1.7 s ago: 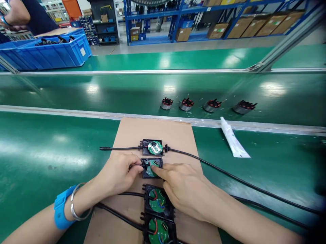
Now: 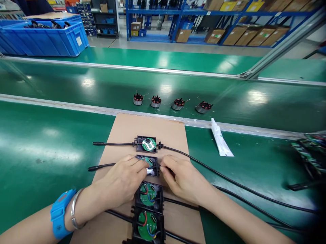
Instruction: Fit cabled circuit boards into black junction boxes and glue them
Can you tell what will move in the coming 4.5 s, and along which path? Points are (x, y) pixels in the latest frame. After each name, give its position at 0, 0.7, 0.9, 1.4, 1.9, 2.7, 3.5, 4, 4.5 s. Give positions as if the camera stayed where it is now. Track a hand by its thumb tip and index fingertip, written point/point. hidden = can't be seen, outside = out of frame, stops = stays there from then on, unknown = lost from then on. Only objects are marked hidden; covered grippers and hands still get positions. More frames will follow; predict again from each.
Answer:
round green circuit board with cables: (149, 144) (149, 144) (149, 144) (150, 142) (146, 143) (145, 142) (147, 149) (144, 151) (147, 152)
black junction box: (147, 144) (147, 144) (147, 144) (147, 144) (146, 143) (146, 142) (147, 149) (141, 150) (148, 152)
black junction box with cabled board: (149, 166) (149, 165) (150, 165) (145, 172) stops
left hand: (137, 177)/(147, 176) (134, 180)/(155, 168) (137, 180)/(155, 170) (127, 142)/(129, 143) (133, 142)/(133, 143) (133, 142)/(136, 142) (131, 150)/(133, 151) (133, 150)/(133, 151) (143, 156)/(144, 159)
right hand: (163, 167)/(164, 174) (163, 167)/(162, 172) (164, 167)/(159, 170) (168, 148)/(163, 140) (159, 149)/(151, 149) (154, 151)/(146, 144) (153, 157)/(150, 154) (145, 154)/(144, 156) (159, 156)/(157, 159)

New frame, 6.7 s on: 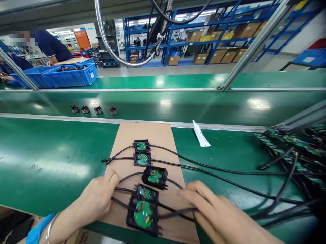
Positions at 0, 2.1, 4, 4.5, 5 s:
black junction box: hidden hidden hidden (56, 177) (120, 145)
black junction box: hidden hidden outside (127, 182) (139, 182)
left hand: (105, 192)/(115, 188) outside (17, 228)/(13, 224) (51, 193)/(58, 167) (120, 134)/(127, 138)
right hand: (199, 206)/(176, 193) (20, 240)/(13, 239) (32, 179)/(43, 176) (152, 177)/(149, 176) (146, 159)/(140, 155)

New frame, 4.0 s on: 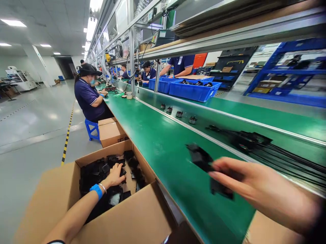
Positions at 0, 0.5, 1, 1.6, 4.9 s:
black junction box: hidden (247, 199) outside outside hidden
black junction box: (220, 184) outside hidden hidden hidden
left hand: (125, 171)/(123, 166) (221, 204)/(210, 175) outside outside unknown
right hand: (210, 174)/(213, 178) outside outside outside unknown

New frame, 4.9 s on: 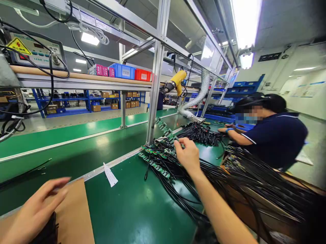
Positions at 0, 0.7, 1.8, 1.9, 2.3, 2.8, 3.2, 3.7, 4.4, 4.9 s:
round green circuit board with cables: hidden hidden hidden hidden hidden hidden hidden hidden (38, 241) (31, 234)
round green circuit board with cables: hidden hidden hidden hidden hidden hidden hidden hidden outside (25, 243)
right hand: (173, 141)/(175, 141) outside (75, 217)/(81, 214) outside/(48, 237) outside unknown

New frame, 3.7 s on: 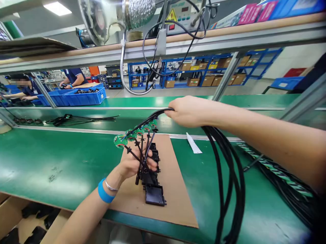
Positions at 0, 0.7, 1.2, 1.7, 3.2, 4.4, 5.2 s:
round green circuit board with cables: hidden (163, 153) (156, 149) (152, 143) stops
round green circuit board with cables: hidden (163, 166) (155, 152) stops
round green circuit board with cables: hidden (162, 179) (160, 178) (160, 178) (161, 180) (153, 163) (153, 163)
round green circuit board with cables: hidden (161, 197) (151, 176) stops
round green circuit board with cables: (121, 140) (159, 194) hidden hidden hidden hidden (153, 193)
left hand: (136, 158)/(151, 145) (135, 193)/(144, 177) (136, 149)/(134, 157) (141, 161)/(140, 160) (145, 183)/(146, 181) (143, 186)/(143, 189) (137, 199)/(137, 198)

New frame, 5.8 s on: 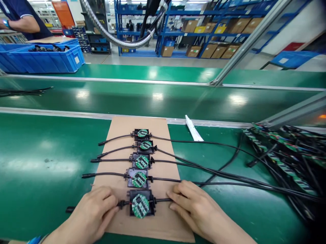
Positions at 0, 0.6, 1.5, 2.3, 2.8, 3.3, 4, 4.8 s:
white glue tube: (194, 130) (181, 124) (149, 137) (148, 101) (133, 112) (135, 113) (140, 111) (137, 119)
left hand: (112, 204)/(111, 211) (152, 150)/(152, 149) (151, 142)/(149, 152) (134, 135)/(140, 137) (141, 153)/(146, 142) (141, 154)/(145, 143) (140, 153)/(146, 143) (141, 165)/(146, 154)
right hand: (174, 205)/(167, 201) (174, 119)/(175, 127) (149, 143)/(144, 150) (141, 95)/(137, 103) (131, 100)/(136, 112) (132, 101)/(138, 113) (137, 99)/(143, 111) (139, 108)/(144, 122)

